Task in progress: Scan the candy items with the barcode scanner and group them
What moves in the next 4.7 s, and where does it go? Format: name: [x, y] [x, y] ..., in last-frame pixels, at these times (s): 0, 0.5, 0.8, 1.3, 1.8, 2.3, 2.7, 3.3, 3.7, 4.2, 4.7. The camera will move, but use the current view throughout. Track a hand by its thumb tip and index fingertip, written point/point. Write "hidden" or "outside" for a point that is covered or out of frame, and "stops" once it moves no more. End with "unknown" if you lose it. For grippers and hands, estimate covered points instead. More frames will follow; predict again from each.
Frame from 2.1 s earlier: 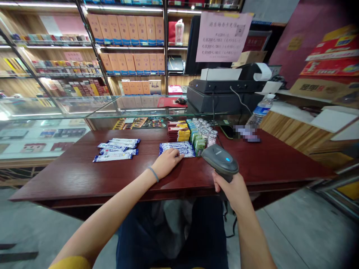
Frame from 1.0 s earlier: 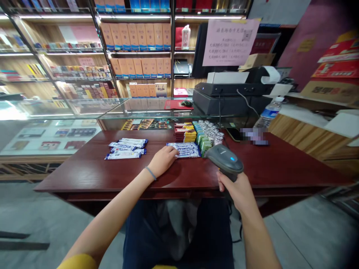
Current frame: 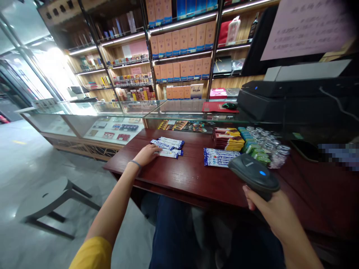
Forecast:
gray handheld barcode scanner: [254, 174] [254, 174] [258, 174] [245, 175] [260, 175] [274, 178] [292, 181] [291, 183] [287, 186] [279, 185] [248, 178]
blue and white candy stick: [164, 154] [166, 149] [180, 139] [202, 142] [205, 145] [215, 156] [229, 165] [228, 169] [232, 168] [231, 169] [215, 165]
left hand: [158, 154]/[162, 150] [167, 150]/[166, 151] [182, 140]/[177, 140] [201, 143]/[201, 146] [206, 146]/[203, 146] [211, 155]/[214, 155] [221, 166]/[226, 167] [224, 171]/[229, 170] [223, 165]/[229, 169] [223, 166]/[229, 167] [177, 147]/[181, 145]
right hand: [242, 186]/[247, 194] [242, 186]/[246, 193] [246, 186]/[251, 194] [239, 188]/[238, 183] [247, 187]/[249, 185] [259, 191]/[264, 194] [274, 192]/[279, 200] [275, 195]/[280, 202] [272, 198]/[277, 205] [264, 196]/[270, 207] [239, 189]/[243, 196]

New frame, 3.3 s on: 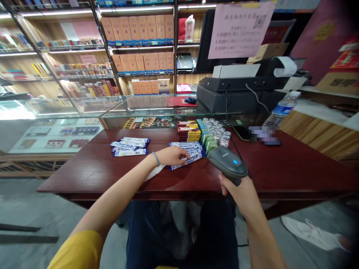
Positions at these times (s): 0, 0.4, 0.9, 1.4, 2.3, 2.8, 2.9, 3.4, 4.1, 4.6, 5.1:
gray handheld barcode scanner: [228, 162] [226, 165] [222, 166] [200, 165] [191, 165] [194, 164] [195, 165] [190, 170] [199, 166] [205, 166] [229, 164]
blue and white candy stick: [187, 160] [190, 158] [190, 159] [175, 159] [175, 159] [175, 159] [175, 159] [175, 159] [175, 159] [175, 159] hidden
blue and white candy stick: hidden hidden hidden hidden [128, 147] [138, 142] [143, 146] [151, 151] [145, 140] [147, 141] [187, 158]
left hand: [185, 162]/[190, 160] [185, 157]/[190, 159] [185, 158]/[190, 157] [141, 147]/[145, 143] [121, 147]/[125, 145] [136, 143]/[139, 141] [141, 147]/[145, 145] [149, 151]/[152, 149] [145, 139]/[150, 137] [149, 140]/[155, 136] [179, 154]/[179, 154]
right hand: [219, 174]/[223, 179] [217, 178]/[221, 182] [212, 178]/[217, 185] [193, 177]/[198, 182] [184, 177]/[191, 184] [186, 177]/[190, 179] [188, 178]/[191, 179] [186, 183]/[187, 175] [192, 178]/[193, 174] [197, 177]/[200, 179] [217, 175]/[223, 187]

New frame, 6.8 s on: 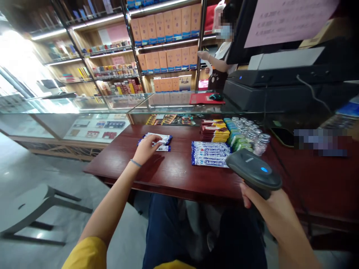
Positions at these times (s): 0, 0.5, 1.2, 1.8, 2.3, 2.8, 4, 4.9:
gray handheld barcode scanner: [254, 171] [235, 168] [238, 171] [247, 178] [233, 178] [242, 177] [293, 189] [291, 192]
blue and white candy stick: [158, 148] [156, 148] [163, 146] [190, 150] [184, 147] [181, 138] [218, 167] [218, 163]
left hand: [161, 143]/[162, 141] [149, 149]/[152, 146] [156, 149]/[157, 147] [184, 150]/[184, 149] [178, 148]/[179, 146] [178, 142]/[182, 138] [206, 165]/[208, 164] [207, 160]/[206, 158]
right hand: [239, 182]/[248, 200] [223, 180]/[230, 192] [225, 183]/[231, 192] [235, 189]/[237, 194] [227, 190]/[226, 186] [232, 189]/[233, 190] [271, 201]/[274, 209] [270, 201]/[275, 212]

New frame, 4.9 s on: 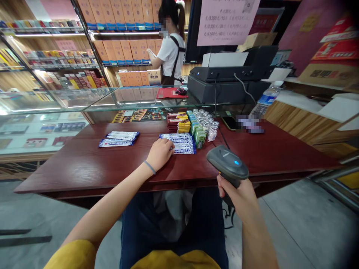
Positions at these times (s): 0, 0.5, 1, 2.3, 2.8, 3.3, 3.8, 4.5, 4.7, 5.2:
gray handheld barcode scanner: [228, 164] [227, 163] [226, 162] [198, 161] [197, 160] [195, 160] [189, 164] [200, 161] [208, 160] [232, 164]
blue and white candy stick: hidden hidden [123, 134] [125, 135] [123, 132] [135, 133] [148, 140] [142, 139] [155, 138] [178, 146]
left hand: [173, 150]/[172, 149] [172, 146]/[172, 144] [172, 147]/[172, 144] [119, 141]/[123, 138] [116, 136]/[119, 135] [135, 141]/[130, 135] [145, 143]/[147, 145] [141, 138]/[145, 140] [150, 143]/[149, 138] [172, 148]/[174, 146]
right hand: [216, 174]/[220, 181] [215, 173]/[217, 177] [214, 173]/[216, 178] [188, 172]/[193, 179] [187, 172]/[192, 178] [187, 171]/[190, 178] [184, 176]/[185, 173] [191, 172]/[193, 173] [198, 171]/[201, 177] [217, 173]/[219, 179]

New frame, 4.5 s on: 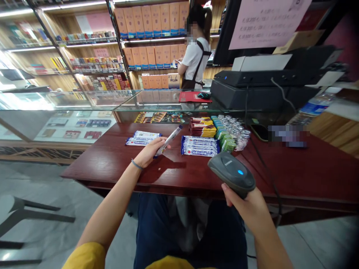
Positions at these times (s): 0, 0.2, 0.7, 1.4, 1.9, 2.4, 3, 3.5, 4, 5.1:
gray handheld barcode scanner: [232, 173] [243, 173] [274, 181] [270, 181] [264, 178] [239, 169] [231, 169] [229, 169] [227, 167] [229, 170]
blue and white candy stick: [168, 141] [181, 141] [202, 153] [203, 155] [203, 155] [197, 154] [197, 154] [197, 154] [197, 154] hidden
blue and white candy stick: [138, 143] [138, 143] [138, 143] [138, 143] [138, 143] [138, 143] [144, 144] [145, 144] [147, 136] [191, 139]
left hand: [168, 141]/[170, 142] [176, 147]/[174, 141] [196, 154]/[198, 152] [197, 155]/[199, 151] [198, 153]/[198, 149] [143, 137]/[144, 135] [137, 145]/[138, 144] [139, 146]/[141, 143] [146, 144]/[146, 138] [181, 145]/[183, 142]
right hand: [222, 183]/[222, 184] [230, 183]/[232, 190] [254, 190]/[254, 197] [252, 189]/[254, 194] [247, 187]/[250, 191] [226, 179]/[230, 189] [218, 179]/[221, 188] [216, 179]/[219, 188] [216, 179]/[221, 193] [222, 181]/[224, 177]

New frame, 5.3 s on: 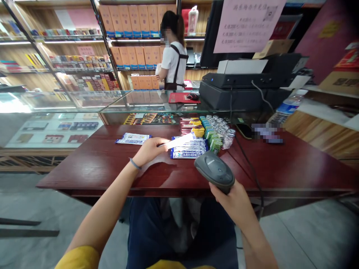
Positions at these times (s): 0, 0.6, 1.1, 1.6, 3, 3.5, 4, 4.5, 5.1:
gray handheld barcode scanner: [215, 170] [227, 170] [238, 170] [243, 172] [240, 170] [223, 166] [214, 165] [215, 165] [219, 166]
blue and white candy stick: [179, 141] [173, 137] [185, 146] [193, 157] [194, 154] [188, 153] stops
blue and white candy stick: [130, 142] [130, 142] [130, 142] [130, 142] [130, 142] [130, 142] [132, 142] [133, 143] [165, 139]
left hand: [170, 147]/[172, 145] [169, 144]/[170, 140] [176, 151]/[179, 145] [182, 158]/[185, 155] [185, 154]/[186, 147] [138, 136]/[140, 131] [127, 142]/[129, 141] [130, 146]/[131, 144] [157, 142]/[160, 138]

